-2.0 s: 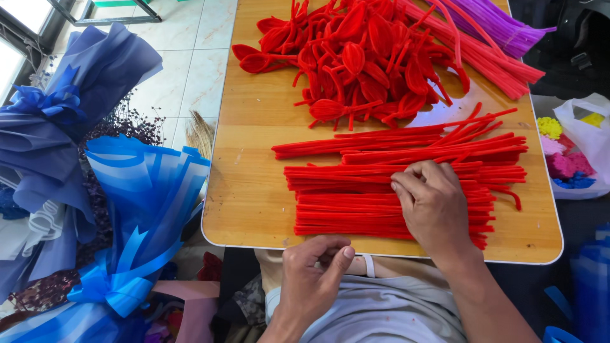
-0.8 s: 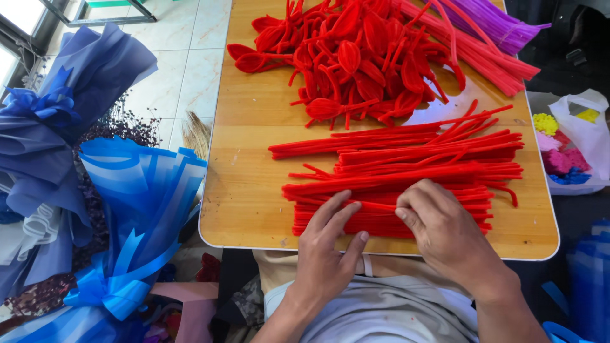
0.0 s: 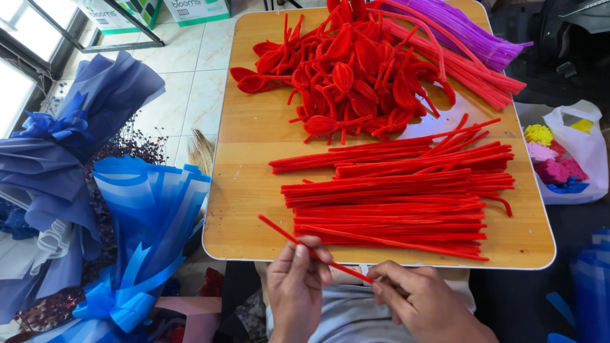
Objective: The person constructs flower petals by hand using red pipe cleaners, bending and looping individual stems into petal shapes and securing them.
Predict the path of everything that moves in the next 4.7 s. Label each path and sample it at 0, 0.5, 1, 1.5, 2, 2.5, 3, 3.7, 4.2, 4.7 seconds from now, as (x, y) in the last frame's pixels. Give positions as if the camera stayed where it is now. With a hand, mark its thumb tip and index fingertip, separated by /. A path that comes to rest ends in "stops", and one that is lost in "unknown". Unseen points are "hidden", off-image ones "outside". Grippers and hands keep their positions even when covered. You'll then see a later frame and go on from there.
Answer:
red pipe cleaner: (351, 272) (386, 268) (362, 273) (370, 294) (367, 293) (351, 274) (340, 274) (338, 278) (332, 270) (341, 255)
left hand: (302, 247)/(318, 243) (293, 243)/(302, 235) (345, 266)/(356, 273) (358, 264)/(363, 269) (363, 268)/(367, 269) (331, 250)/(338, 249) (322, 252)/(332, 253) (322, 258)/(329, 261) (318, 250)/(326, 251) (352, 263)/(353, 259)
right hand: (374, 287)/(369, 283) (435, 298)/(415, 285) (375, 282)/(367, 271) (379, 283)/(378, 271) (370, 291)/(365, 279) (380, 279)/(354, 302) (374, 307)/(353, 316) (371, 308)/(364, 315) (360, 306)/(350, 315) (365, 289)/(358, 294)

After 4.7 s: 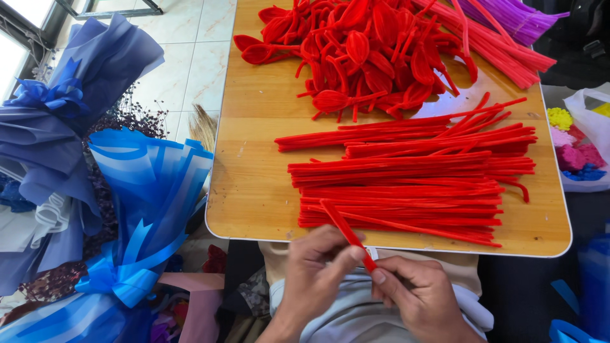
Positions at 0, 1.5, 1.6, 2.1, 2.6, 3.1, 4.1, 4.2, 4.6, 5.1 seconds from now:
red pipe cleaner: (351, 238) (365, 264) (363, 262) (361, 249) (358, 252) (357, 251) (293, 230) (287, 231) (285, 232) (274, 235)
red pipe cleaner: (403, 227) (403, 227) (403, 227) (403, 227) (403, 227) (403, 227) (398, 224) (401, 215) (358, 247) (408, 262)
left hand: (364, 247)/(365, 243) (356, 239)/(357, 248) (352, 237)/(354, 249) (362, 244)/(358, 235) (344, 239)/(365, 236) (347, 235)/(363, 232) (297, 219)/(305, 217) (303, 232)/(298, 230) (293, 212)/(306, 213) (276, 212)/(288, 214)
right hand: (375, 273)/(366, 278) (368, 265)/(367, 275) (365, 264)/(367, 278) (364, 260)/(365, 263) (370, 260)/(360, 276) (367, 262)/(362, 284) (396, 225)/(396, 224) (400, 219)/(401, 214) (379, 268)/(371, 245) (470, 277)/(452, 265)

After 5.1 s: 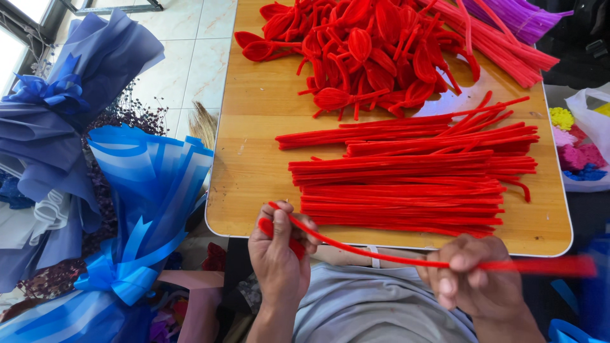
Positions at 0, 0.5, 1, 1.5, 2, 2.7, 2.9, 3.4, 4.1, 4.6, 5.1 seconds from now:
red pipe cleaner: (274, 233) (325, 245) (327, 248) (297, 240) (288, 237) (315, 239) (331, 246) (356, 273) (328, 244) (323, 245) (328, 243)
red pipe cleaner: (410, 261) (363, 272) (365, 277) (348, 250) (335, 247) (342, 234) (349, 239) (378, 267) (361, 259) (359, 254) (361, 258)
left hand: (277, 210)/(289, 212) (356, 235)/(360, 230) (359, 239)/(362, 242) (321, 226)/(329, 225) (311, 223)/(317, 230) (343, 232)/(348, 223) (361, 241)/(347, 261) (381, 278)/(360, 291) (355, 236)/(356, 250) (350, 229)/(354, 240) (353, 238)/(361, 237)
right hand: (472, 277)/(455, 265) (369, 270)/(365, 241) (368, 273)/(361, 250) (380, 264)/(356, 279) (375, 283)/(357, 287) (375, 273)/(359, 275) (369, 273)/(355, 270) (375, 246)/(377, 255) (369, 259)/(369, 264) (360, 254)/(359, 260) (363, 263)/(356, 277)

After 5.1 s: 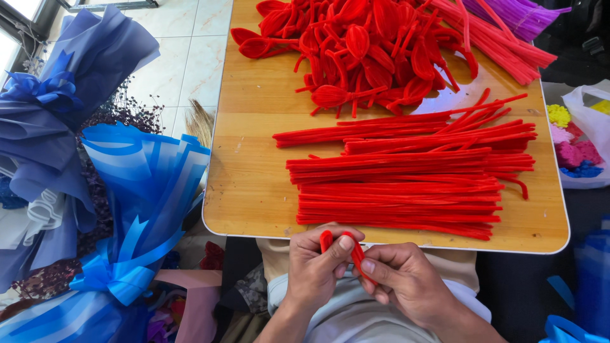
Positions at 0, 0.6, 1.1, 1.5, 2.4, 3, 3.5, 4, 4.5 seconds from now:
red pipe cleaner: (326, 242) (324, 245) (359, 248) (357, 258) (355, 266) (345, 258) (347, 257) (339, 255) (365, 279)
red pipe cleaner: (358, 257) (374, 243) (373, 258) (368, 255) (370, 246) (357, 245) (359, 246) (353, 236) (378, 276)
red pipe cleaner: hidden hidden hidden hidden hidden (404, 199) (405, 191) (354, 252) (357, 244)
left hand: (350, 237)/(359, 236) (317, 231)/(351, 224) (358, 239)/(355, 223) (358, 238)/(355, 229) (360, 242)/(357, 224) (332, 229)/(335, 227) (336, 229)/(336, 223) (325, 225)/(323, 218) (355, 245)/(360, 234)
right hand: (361, 262)/(354, 275) (378, 249)/(368, 245) (376, 265)/(373, 263) (373, 260)/(368, 261) (376, 257)/(378, 242) (407, 201)/(406, 197) (415, 196)/(412, 190) (393, 270)/(387, 255) (375, 259)/(375, 257)

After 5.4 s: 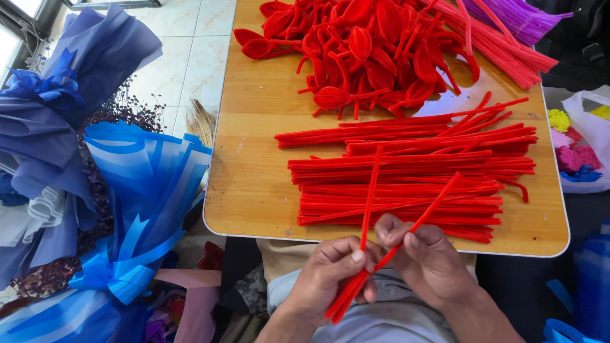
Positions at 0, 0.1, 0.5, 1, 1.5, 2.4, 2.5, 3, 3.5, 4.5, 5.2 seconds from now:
red pipe cleaner: (347, 297) (356, 300) (364, 301) (365, 279) (367, 279) (360, 289) (359, 290) (354, 296) (349, 278) (339, 247) (358, 279)
red pipe cleaner: (351, 297) (359, 300) (367, 302) (369, 280) (370, 280) (364, 292) (363, 293) (359, 301) (356, 280) (350, 245) (379, 258)
red pipe cleaner: (372, 262) (381, 262) (392, 256) (403, 244) (408, 246) (409, 253) (403, 244) (395, 258) (380, 237) (315, 214) (351, 239)
left hand: (364, 255)/(369, 267) (376, 262)/(377, 272) (386, 276)/(400, 278) (380, 260)/(388, 282) (383, 268)/(384, 287) (386, 272)/(390, 287) (377, 267)/(377, 265) (375, 276)/(382, 289) (370, 251)/(367, 254) (324, 222)/(325, 216) (364, 256)/(356, 263)
right hand: (409, 239)/(391, 243) (406, 241)/(386, 244) (413, 238)/(393, 242) (430, 231)/(414, 231) (431, 243)/(412, 243) (385, 271)/(381, 272) (382, 261)/(379, 252) (380, 274)/(372, 269) (377, 248)/(380, 249) (376, 270)/(375, 262) (372, 264)/(372, 267)

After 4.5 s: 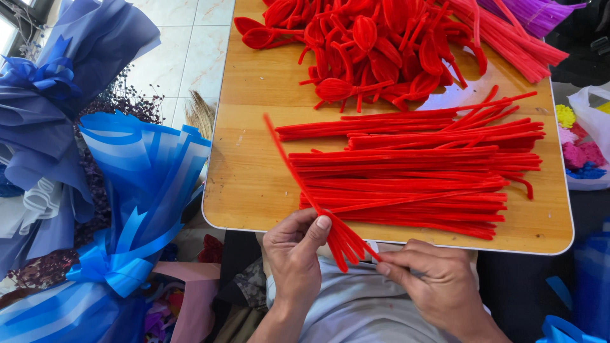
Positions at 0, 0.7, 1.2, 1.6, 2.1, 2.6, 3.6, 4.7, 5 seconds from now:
red pipe cleaner: (341, 243) (360, 276) (357, 273) (365, 267) (370, 267) (375, 262) (382, 253) (371, 256) (367, 255)
red pipe cleaner: (353, 241) (382, 255) (380, 254) (375, 260) (384, 256) (387, 255) (389, 251) (377, 256) (374, 255)
red pipe cleaner: (317, 210) (354, 235) (359, 234) (357, 229) (355, 231) (363, 227) (352, 235) (344, 232) (340, 227)
left hand: (326, 217)/(327, 212) (366, 253)/(358, 260) (370, 247)/(363, 255) (370, 240)/(367, 248) (369, 245)/(365, 249) (365, 250)/(358, 248) (366, 251)/(356, 251) (371, 243)/(354, 266) (363, 234)/(360, 255)
right hand: (378, 267)/(377, 259) (375, 261)/(375, 264) (380, 260)/(390, 275) (365, 261)/(376, 275) (367, 261)/(375, 276) (377, 259)/(367, 264) (372, 260)/(387, 279) (363, 271)/(357, 284) (364, 269)/(365, 293)

